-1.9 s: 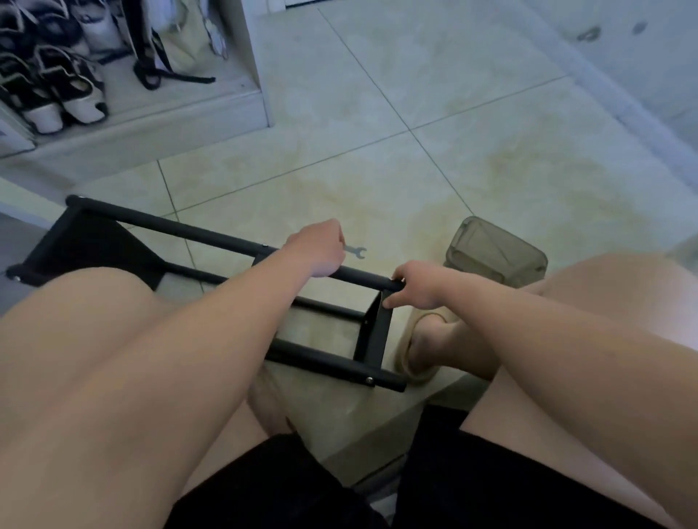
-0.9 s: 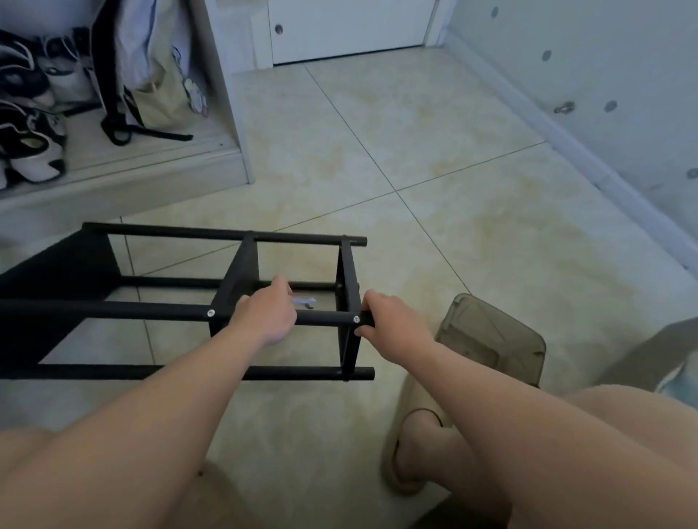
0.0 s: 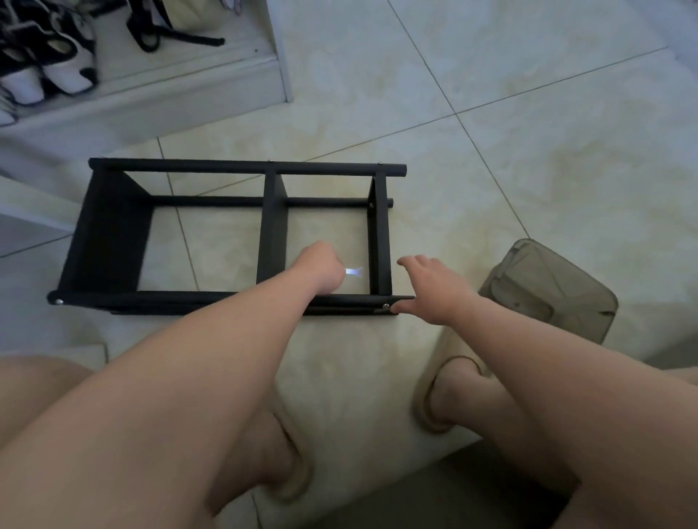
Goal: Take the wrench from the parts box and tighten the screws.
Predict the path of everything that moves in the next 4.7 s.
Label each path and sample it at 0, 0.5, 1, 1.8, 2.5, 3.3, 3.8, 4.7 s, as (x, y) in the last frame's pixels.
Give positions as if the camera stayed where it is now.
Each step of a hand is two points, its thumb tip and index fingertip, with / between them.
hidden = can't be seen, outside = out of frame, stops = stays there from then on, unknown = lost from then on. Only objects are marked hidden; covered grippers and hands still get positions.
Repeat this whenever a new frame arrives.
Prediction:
black three-tier shelf rack: (234, 240) (234, 229) (247, 234) (251, 236) stops
small silver wrench: (350, 272) (353, 276) (373, 276) (374, 266) (374, 269) (370, 280) (371, 285) (373, 269)
left hand: (329, 268)/(334, 274) (345, 276)/(345, 280) (368, 275)/(367, 270) (372, 259)/(372, 262) (371, 263)/(374, 268) (360, 278)/(365, 280) (362, 290)/(364, 291) (372, 263)/(374, 265)
right hand: (389, 305)/(400, 261) (374, 311)/(374, 235) (375, 304)/(376, 239) stops

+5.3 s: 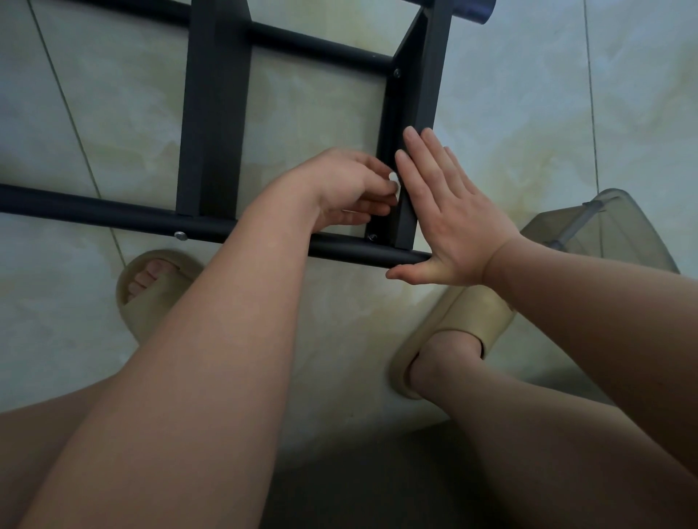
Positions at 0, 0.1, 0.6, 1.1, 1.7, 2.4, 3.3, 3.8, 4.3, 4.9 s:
small silver wrench: (395, 185) (394, 192) (389, 197) (391, 201) (393, 189) (388, 209) (380, 228) (377, 215) (388, 198) (393, 184)
left hand: (396, 188)/(394, 180) (391, 191)/(391, 183) (384, 179)/(386, 183) (387, 189)/(391, 198) (388, 174)/(391, 180) (381, 193)/(383, 203) (364, 232)/(367, 239) (360, 216)/(369, 217) (380, 191)/(386, 190) (388, 169)/(395, 175)

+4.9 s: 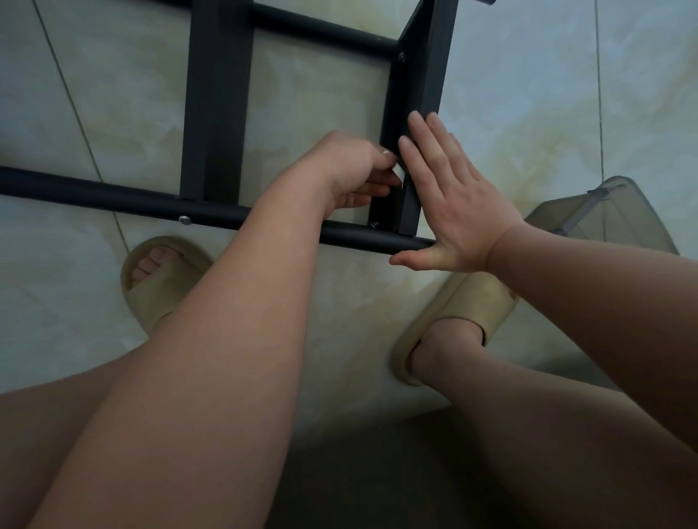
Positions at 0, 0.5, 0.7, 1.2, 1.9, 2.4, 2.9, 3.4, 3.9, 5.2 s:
black three-tier shelf rack: (173, 85) (173, 85) (172, 85) (173, 85) (174, 85) (175, 86) (172, 85) (136, 36) (146, 26) (289, 50)
small silver wrench: (397, 170) (395, 185) (395, 185) (395, 189) (388, 199) (384, 207) (386, 212) (344, 145) (238, 45) (314, 127)
left hand: (392, 154)/(399, 160) (396, 170)/(398, 173) (395, 170)/(397, 172) (392, 177)/(395, 185) (371, 191)/(380, 195) (369, 205)/(380, 211) (368, 221)/(375, 227) (325, 136)/(328, 160) (203, 31)/(216, 47) (292, 126)/(300, 135)
right hand: (384, 247)/(408, 135) (384, 246)/(408, 134) (384, 246)/(408, 133) (384, 246)/(408, 133) (384, 246)/(408, 133) (383, 246)/(408, 134) (383, 248)/(407, 135) (405, 216)/(422, 101) (275, 203)/(274, 148) (343, 206)/(370, 78)

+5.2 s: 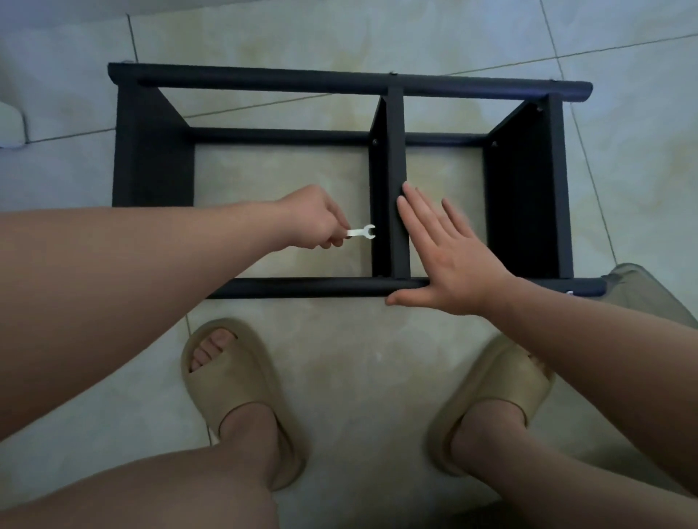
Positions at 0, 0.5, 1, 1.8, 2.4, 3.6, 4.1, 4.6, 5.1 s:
small silver wrench: (358, 232) (375, 254) (380, 232) (386, 236) (388, 237) (378, 256) (378, 264) (369, 256) (384, 237)
left hand: (340, 232)/(347, 239) (362, 248)/(368, 246) (375, 221)/(375, 222) (387, 231)/(387, 232) (390, 227)/(390, 235) (366, 256)/(371, 263) (364, 270)/(368, 273) (367, 245)/(374, 243) (381, 221)/(382, 228)

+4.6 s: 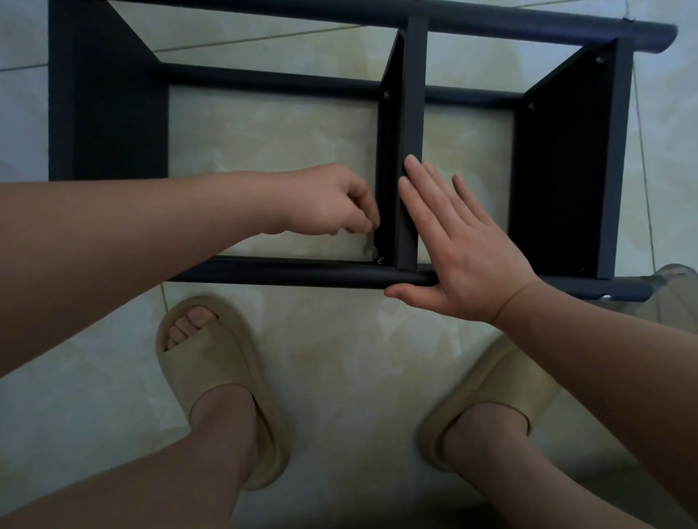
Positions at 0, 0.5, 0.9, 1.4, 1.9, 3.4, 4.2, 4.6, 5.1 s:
small silver wrench: (370, 240) (389, 217) (392, 209) (392, 214) (388, 224) (383, 251) (383, 225) (391, 208) (390, 224)
left hand: (368, 227)/(376, 226) (386, 198)/(387, 206) (391, 197)/(393, 205) (391, 199)/(391, 209) (384, 210)/(387, 220) (367, 257)/(370, 262) (388, 213)/(388, 214) (393, 197)/(391, 191) (388, 212)/(391, 214)

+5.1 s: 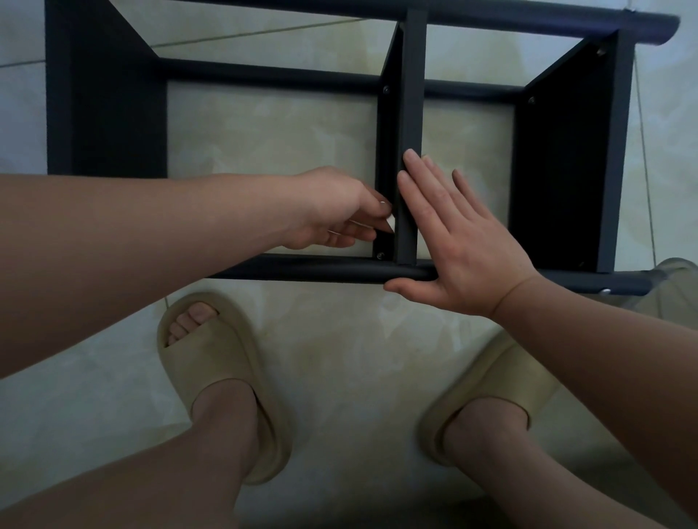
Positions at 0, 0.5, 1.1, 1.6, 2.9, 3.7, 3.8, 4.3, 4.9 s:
black three-tier shelf rack: (347, 145) (347, 145) (347, 145) (347, 146) (354, 145) (347, 154) (345, 155) (318, 266) (293, 411)
small silver wrench: (389, 219) (389, 218) (385, 222) (381, 230) (361, 81) outside outside (350, 216) (308, 426)
left hand: (388, 207)/(390, 209) (387, 207)/(388, 216) (378, 213)/(381, 220) (367, 223)/(371, 232) (325, 74)/(331, 89) outside outside (280, 209)/(290, 198) (248, 439)/(263, 409)
right hand: (383, 273)/(409, 171) (383, 273)/(409, 172) (383, 273)/(409, 171) (383, 273)/(408, 171) (420, 130)/(441, 50) outside outside (493, 296)/(466, 269) (421, 503)/(410, 435)

